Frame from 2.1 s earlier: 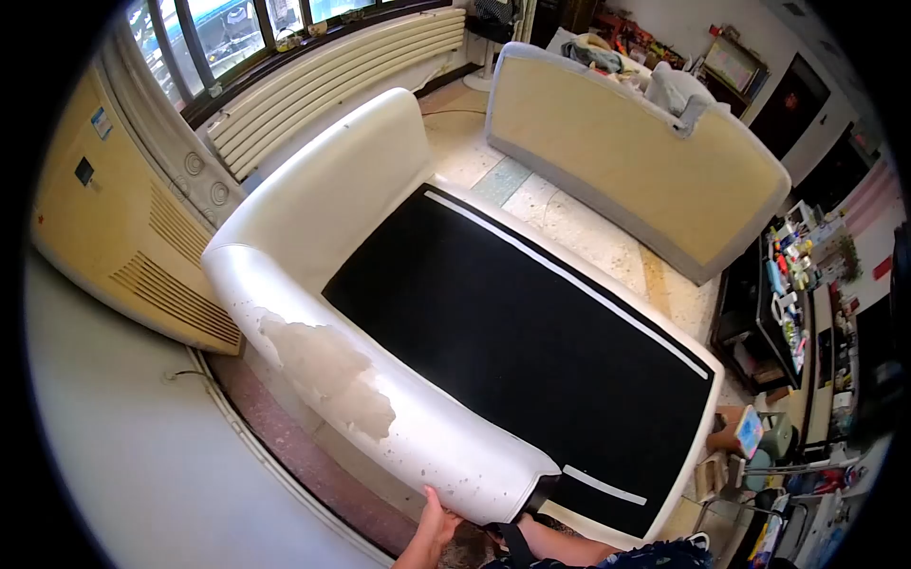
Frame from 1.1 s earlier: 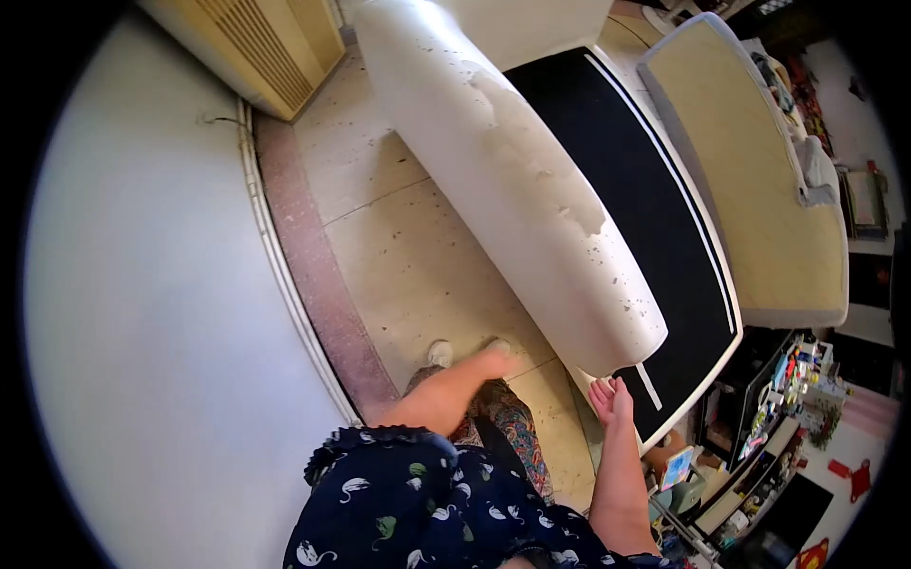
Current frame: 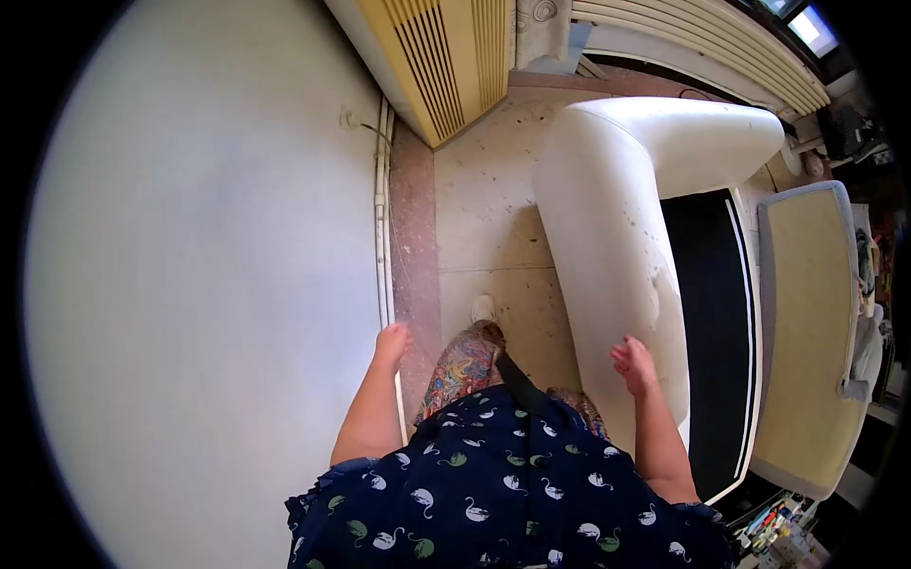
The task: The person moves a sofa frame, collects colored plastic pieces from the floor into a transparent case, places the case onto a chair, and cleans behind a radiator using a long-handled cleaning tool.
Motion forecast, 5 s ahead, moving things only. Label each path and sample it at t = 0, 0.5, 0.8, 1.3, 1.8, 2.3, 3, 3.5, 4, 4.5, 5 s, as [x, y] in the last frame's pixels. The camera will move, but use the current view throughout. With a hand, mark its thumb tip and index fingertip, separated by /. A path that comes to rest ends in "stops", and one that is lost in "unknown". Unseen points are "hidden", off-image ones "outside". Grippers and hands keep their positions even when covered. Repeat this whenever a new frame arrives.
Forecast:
white sofa frame with black seat base: [655, 277] [655, 277] [655, 277] [665, 290] [667, 299] [703, 281] [706, 278] [715, 284] [693, 323] stops
left hand: [406, 326]/[408, 328] [529, 153]/[525, 159] [574, 105]/[560, 111] [575, 95]/[576, 116] [575, 117]/[582, 130] [661, 83]/[651, 92] [698, 126]/[702, 89] [654, 106]/[673, 91] [595, 165]/[585, 162] [680, 327]/[684, 324] [716, 418]/[736, 433]
right hand: [629, 343]/[623, 342] [640, 325]/[629, 323] [639, 326]/[630, 322] [663, 188]/[660, 193] [658, 181]/[646, 197] [716, 161]/[711, 175] [729, 167]/[750, 193] [736, 174]/[754, 197] [428, 333]/[423, 335] [464, 378]/[462, 374] [450, 442]/[443, 428]

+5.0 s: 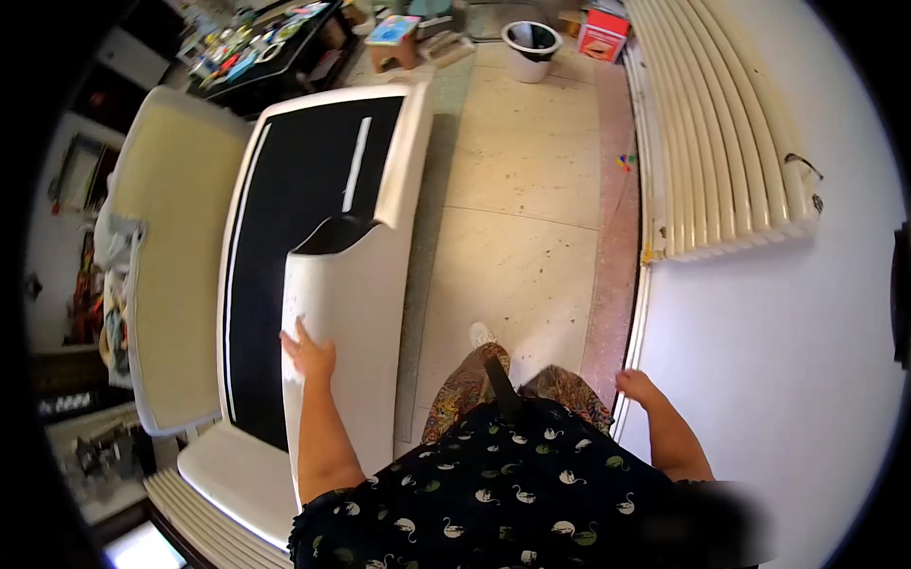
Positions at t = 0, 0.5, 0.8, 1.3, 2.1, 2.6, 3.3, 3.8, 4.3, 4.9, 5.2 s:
long-handled broom and dustpan set: [447, 48] [447, 48] [447, 48] [447, 48] [447, 48] [447, 48] [438, 5] [444, 6] [465, 30] [454, 41] [452, 51]
left hand: [328, 344]/[297, 320] [341, 280]/[325, 243] [345, 262]/[326, 247] [406, 166]/[408, 174] outside outside outside outside outside outside outside
right hand: [619, 378]/[619, 385] [611, 314]/[611, 321] [621, 218]/[620, 225] [574, 86]/[576, 94] [514, 4]/[516, 8] outside outside outside outside outside outside

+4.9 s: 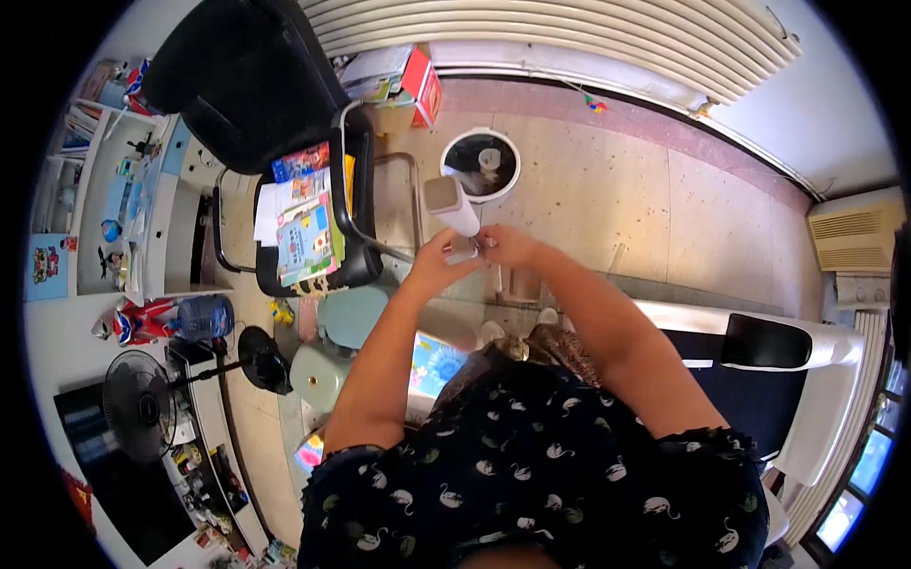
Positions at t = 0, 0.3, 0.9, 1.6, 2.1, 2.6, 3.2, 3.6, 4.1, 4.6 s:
long-handled broom and dustpan set: [498, 270] [508, 273] [511, 268] [456, 278] stops
left hand: [478, 265]/[470, 234] [481, 260]/[476, 242] [476, 259]/[473, 253] [409, 281]/[397, 276] [398, 299]/[393, 297] [553, 181]/[547, 181] [615, 140]/[607, 139] [641, 120]/[638, 124] [608, 117]/[605, 121] [589, 122]/[584, 123]
right hand: [484, 255]/[475, 241] [491, 250]/[484, 227] [472, 264]/[461, 245] [603, 318]/[601, 306] [645, 309]/[644, 306] [668, 242]/[667, 240] [696, 187]/[700, 194] [719, 134]/[720, 138] [661, 108]/[662, 107] [656, 97]/[672, 99]

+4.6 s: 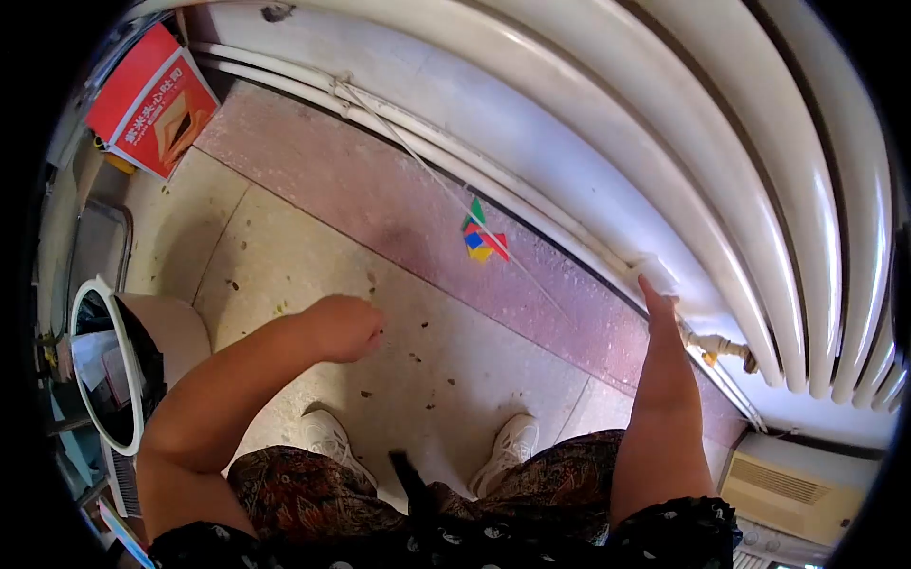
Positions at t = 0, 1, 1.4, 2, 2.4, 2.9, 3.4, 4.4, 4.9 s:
transparent plastic case: [653, 275] [665, 272] [532, 293] [382, 294] [322, 362] [330, 359] stops
large red plastic triangle: [497, 245] [497, 245] [497, 245] [497, 245] [497, 245] [497, 242] [478, 238] [446, 254] [417, 291]
left hand: [377, 342]/[364, 338] [409, 406]/[405, 397] [423, 366]/[426, 339] [348, 326]/[349, 305] [313, 383]/[308, 380] [322, 377]/[326, 369] [327, 380]/[331, 372] stops
right hand: [639, 279]/[669, 293] [643, 264]/[686, 278] [543, 295]/[518, 277] [399, 295]/[376, 292] [489, 253]/[502, 236] [494, 243]/[521, 245] [485, 241]/[494, 237] [455, 255]/[456, 255] [421, 291]/[424, 289]

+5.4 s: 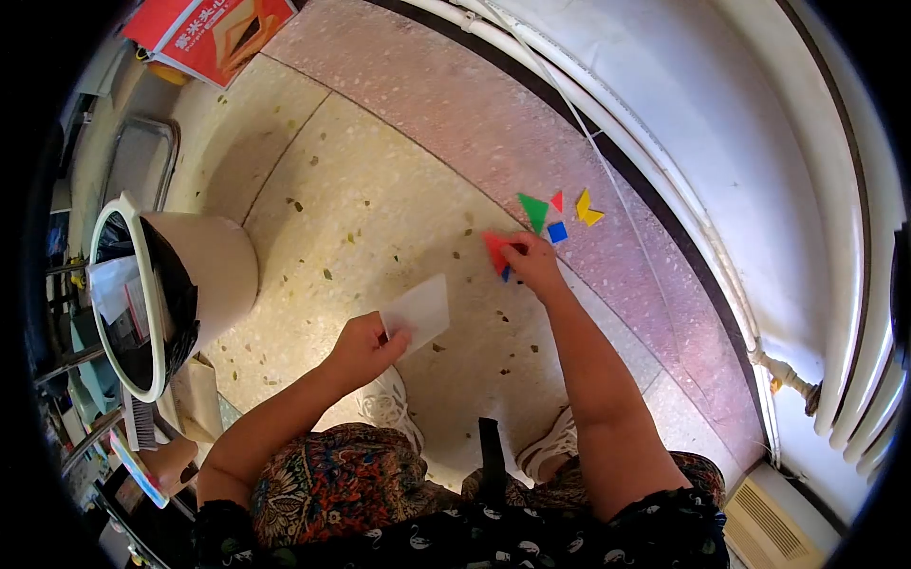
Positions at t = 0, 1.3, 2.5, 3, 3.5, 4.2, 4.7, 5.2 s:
transparent plastic case: [416, 313] [403, 312] [398, 298] stops
large green plastic triangle: [534, 211] [480, 248] [390, 303] stops
large red plastic triangle: [497, 250] [468, 250] hidden hidden hidden hidden hidden hidden
yellow plastic pieces: [587, 211] [587, 211] [587, 211] [587, 211] [588, 198] [583, 190] [555, 228] [560, 201]
left hand: [405, 339]/[410, 331] [394, 332]/[399, 330] [393, 312]/[403, 313] [388, 317]/[395, 319] stops
right hand: [506, 249]/[509, 245] [480, 262]/[490, 239] [412, 306]/[407, 288] [559, 220]/[571, 222] [578, 204]/[609, 213] [583, 197]/[597, 200] [553, 237]/[569, 226] [552, 209]/[568, 203]

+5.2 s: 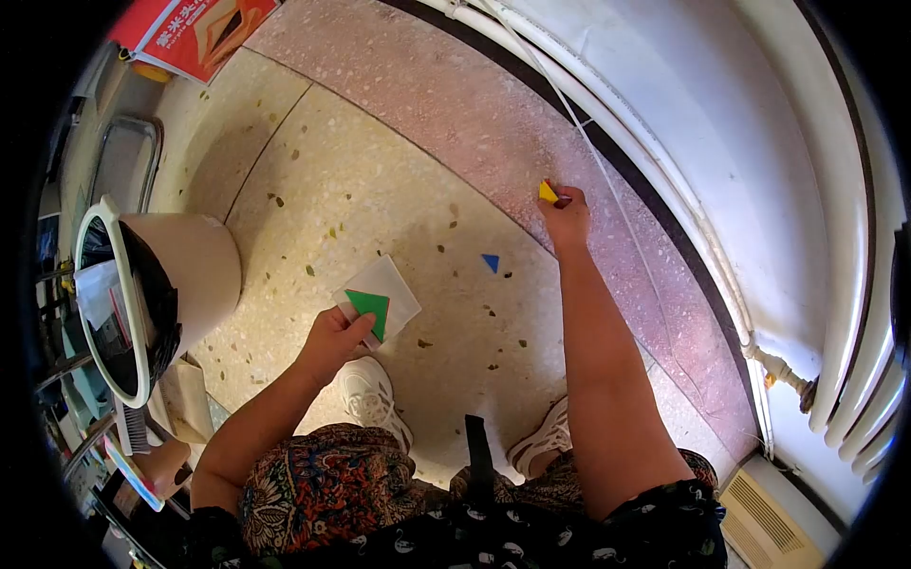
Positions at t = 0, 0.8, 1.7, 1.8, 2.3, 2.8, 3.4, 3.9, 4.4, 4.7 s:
transparent plastic case: [379, 299] [375, 299] [382, 299] [381, 299] [362, 288] [354, 305] [342, 284] [328, 255] [329, 254] [301, 234]
large green plastic triangle: [372, 307] [366, 306] [373, 308] [373, 308] [358, 305] [349, 292] [329, 285] [322, 282] [327, 294] [291, 276]
yellow plastic pieces: [548, 192] [542, 189] [487, 260] [486, 260] [382, 295] [361, 284] [326, 278] [311, 276] [310, 274] [263, 247]
blue plastic square: [554, 214] [554, 194] [497, 268] [496, 268] [400, 300] [378, 289] [346, 274] [337, 269] [327, 263] [283, 231]
left hand: [369, 318]/[376, 319] [363, 319]/[371, 317] [371, 320]/[379, 321] [370, 320]/[378, 320] [362, 315]/[371, 314] [353, 305]/[364, 291] [341, 293]/[352, 276] [334, 284]/[349, 269] [323, 272]/[334, 264] [283, 241]/[297, 229]
right hand: [540, 200]/[557, 194] [538, 199]/[558, 189] [487, 271]/[502, 257] [485, 270]/[500, 257] [389, 305]/[400, 285] [377, 291]/[373, 259] [353, 285]/[346, 257] [345, 286]/[337, 257] [353, 295]/[339, 248] [611, 412]/[613, 404]

